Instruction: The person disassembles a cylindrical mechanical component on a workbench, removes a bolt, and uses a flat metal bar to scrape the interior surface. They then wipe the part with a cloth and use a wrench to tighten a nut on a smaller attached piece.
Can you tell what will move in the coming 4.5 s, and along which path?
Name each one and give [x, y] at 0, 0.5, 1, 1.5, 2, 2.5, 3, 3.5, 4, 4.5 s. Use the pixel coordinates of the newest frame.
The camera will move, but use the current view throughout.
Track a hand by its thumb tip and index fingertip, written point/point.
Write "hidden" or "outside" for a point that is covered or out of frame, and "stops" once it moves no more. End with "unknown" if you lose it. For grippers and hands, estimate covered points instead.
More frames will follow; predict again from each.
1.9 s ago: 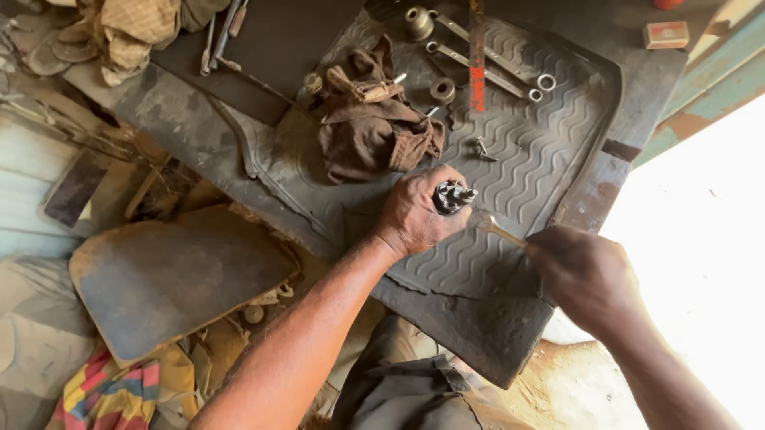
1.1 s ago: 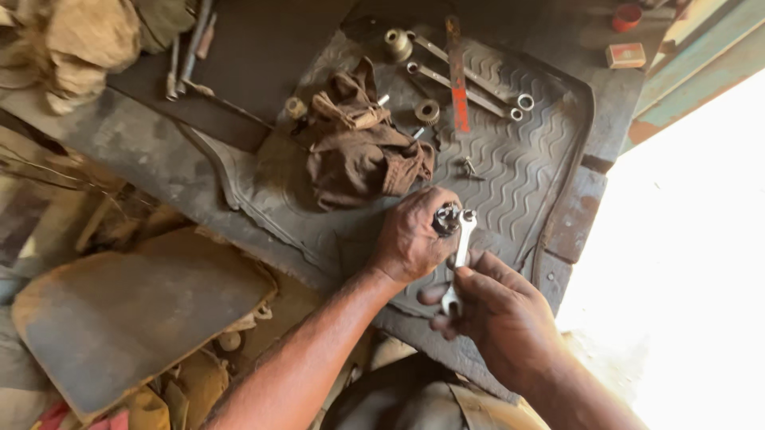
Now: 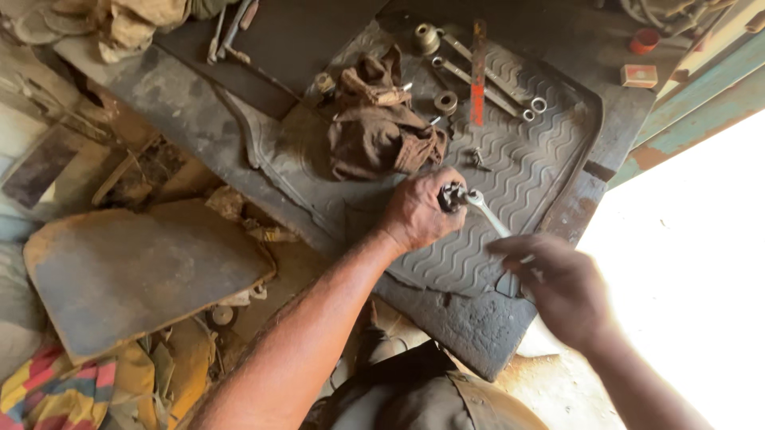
silver open-ended wrench: [500, 229] [490, 241] [482, 253] [451, 261] stops
right hand: [502, 265]/[489, 249] [425, 209]/[430, 181] [473, 286]/[461, 279] [471, 206]/[492, 189] [472, 202]/[479, 193] [473, 201]/[499, 217] [470, 199]/[488, 197] [474, 205]/[485, 190] [476, 205]/[482, 195] [475, 205]/[482, 196]

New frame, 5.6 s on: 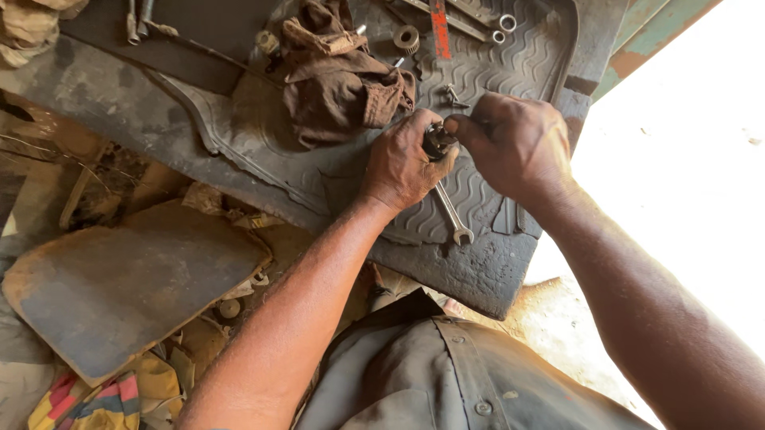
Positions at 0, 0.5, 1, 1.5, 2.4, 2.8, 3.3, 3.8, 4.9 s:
cylindrical metal solenoid: [438, 140] [432, 141] [412, 131] [411, 133] [351, 119] [358, 124] [367, 128] [375, 130] hidden
brown cloth rag: [341, 86] [341, 86] [341, 86] [341, 86] [341, 86] [341, 86] [321, 13] outside [427, 51]
left hand: [457, 147]/[440, 123] [456, 144]/[437, 122] [445, 133]/[422, 114] [450, 127]/[432, 102] [388, 121]/[374, 114] [387, 130]/[377, 120] [396, 131]/[382, 118] [398, 132]/[386, 121] [415, 147]/[407, 131]
right hand: [454, 126]/[478, 133] [445, 125]/[465, 126] [420, 117]/[424, 105] [416, 123]/[422, 93] [483, 122]/[483, 117] [429, 103]/[420, 47] outside outside [431, 156]/[433, 142]

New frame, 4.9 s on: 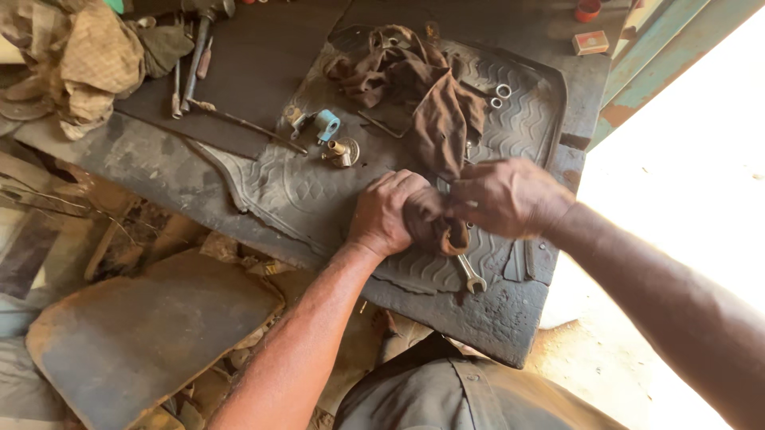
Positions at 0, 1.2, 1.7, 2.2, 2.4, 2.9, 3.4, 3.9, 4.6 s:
cylindrical metal solenoid: hidden [392, 186] [413, 192] [431, 199] [433, 199] [433, 194] [430, 193] [432, 177] [432, 177]
brown cloth rag: [436, 119] [392, 76] [398, 83] stops
left hand: [429, 203]/[422, 188] [407, 203]/[401, 154] [418, 212]/[418, 172] [430, 219]/[438, 178] [432, 219]/[440, 179] [433, 216]/[438, 173] [428, 218]/[431, 169] [410, 210]/[417, 157] [216, 55]/[198, 56]
right hand: [444, 211]/[446, 198] [442, 95]/[447, 81] [499, 244]/[503, 226] [487, 244]/[492, 229] [486, 243]/[490, 230] [478, 240]/[486, 230] stops

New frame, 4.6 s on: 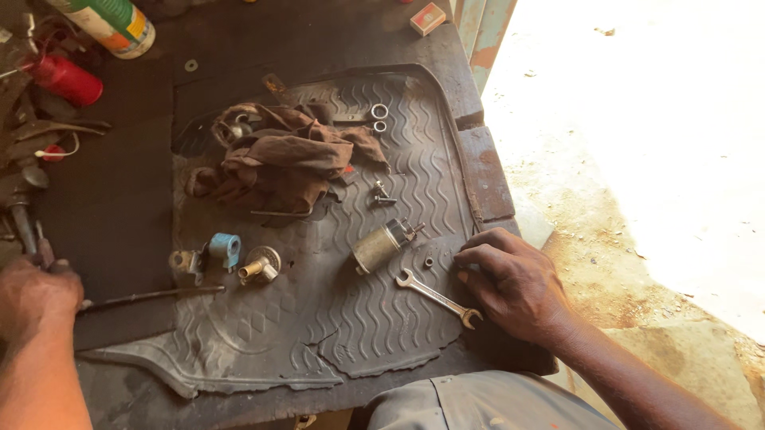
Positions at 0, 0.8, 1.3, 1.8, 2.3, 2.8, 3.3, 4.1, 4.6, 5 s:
cylindrical metal solenoid: [381, 246] [381, 246] [381, 246] [387, 240] [403, 233] [403, 228] [404, 225] [406, 237] [409, 257] [411, 257]
small flat screwdriver with brown handle: [43, 247] [56, 243] [384, 249] [493, 247] [458, 251] [453, 243] [433, 223] [466, 218] [465, 255] [443, 247]
left hand: [67, 242]/[46, 255] [69, 259]/[48, 261] [359, 272]/[367, 262] [400, 253]/[386, 214] [403, 229]/[397, 212] [399, 219]/[397, 208] [396, 212]/[397, 206] [409, 227]/[403, 213] [410, 279]/[407, 233] [409, 280]/[409, 236]
right hand: [464, 275]/[463, 262] [465, 276]/[462, 263] [433, 302]/[428, 247] [492, 255]/[499, 242] [457, 265]/[460, 248] [451, 260]/[454, 241] [444, 233]/[444, 216] [467, 231]/[461, 218] [471, 271]/[468, 253] [448, 264]/[450, 252]

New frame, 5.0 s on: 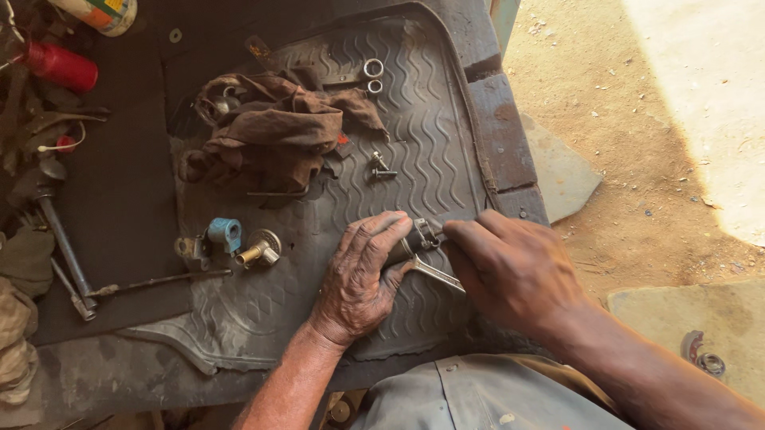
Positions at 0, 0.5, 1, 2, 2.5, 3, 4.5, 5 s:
small flat screwdriver with brown handle: [443, 229] [449, 231] [450, 237] [445, 224] [466, 231] [445, 246] [471, 219] [444, 216]
left hand: [410, 263]/[405, 218] [413, 260]/[403, 215] [412, 261]/[404, 218] [407, 265]/[400, 230] [410, 271]/[403, 246] [411, 274]/[401, 249] [401, 263]/[397, 218] [416, 247]/[402, 200]
right hand: [449, 248]/[451, 235] [456, 245]/[460, 233] [453, 241]/[458, 243] [460, 241]/[454, 225] [477, 246]/[473, 234] [454, 264]/[457, 247] [479, 236]/[473, 218] [461, 234]/[452, 215]

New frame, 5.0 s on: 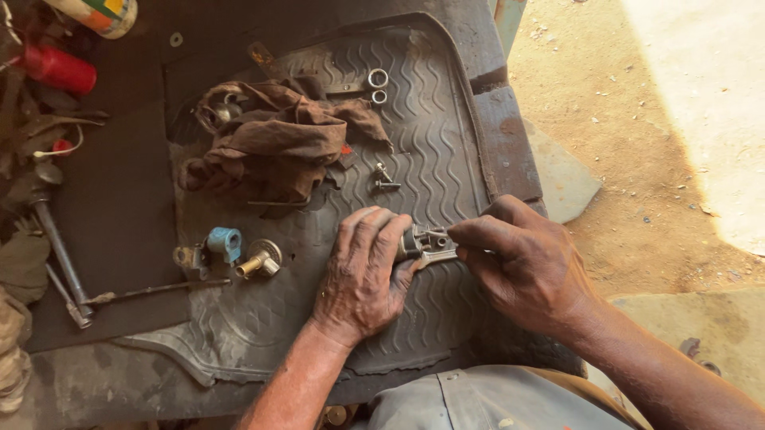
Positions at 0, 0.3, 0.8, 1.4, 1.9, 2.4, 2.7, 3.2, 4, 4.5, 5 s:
cylindrical metal solenoid: [405, 244] [405, 236] [406, 236] [405, 239] [402, 239] [401, 242] [405, 245] [405, 245] [401, 239] [392, 215] [388, 211]
small flat screwdriver with brown handle: [449, 233] [461, 228] [444, 230] [449, 224] [442, 228] [445, 230] [450, 227] [460, 228] [453, 248] [464, 219] [443, 236]
left hand: [419, 262]/[406, 216] [399, 255]/[405, 216] [413, 254]/[406, 209] [411, 259]/[406, 214] [411, 259]/[405, 214] [406, 263]/[402, 218] [412, 265]/[405, 221] [415, 262]/[406, 222] [413, 259]/[402, 215] [415, 228]/[399, 194] [409, 212]/[394, 190]
right hand: [466, 251]/[458, 231] [476, 247]/[470, 225] [460, 247]/[449, 226] [463, 240]/[453, 220] [465, 242]/[450, 225] [462, 243]/[455, 228] [468, 242]/[459, 228] [474, 241]/[468, 230] [471, 267]/[463, 258] [470, 233]/[467, 217] [455, 246]/[450, 231]

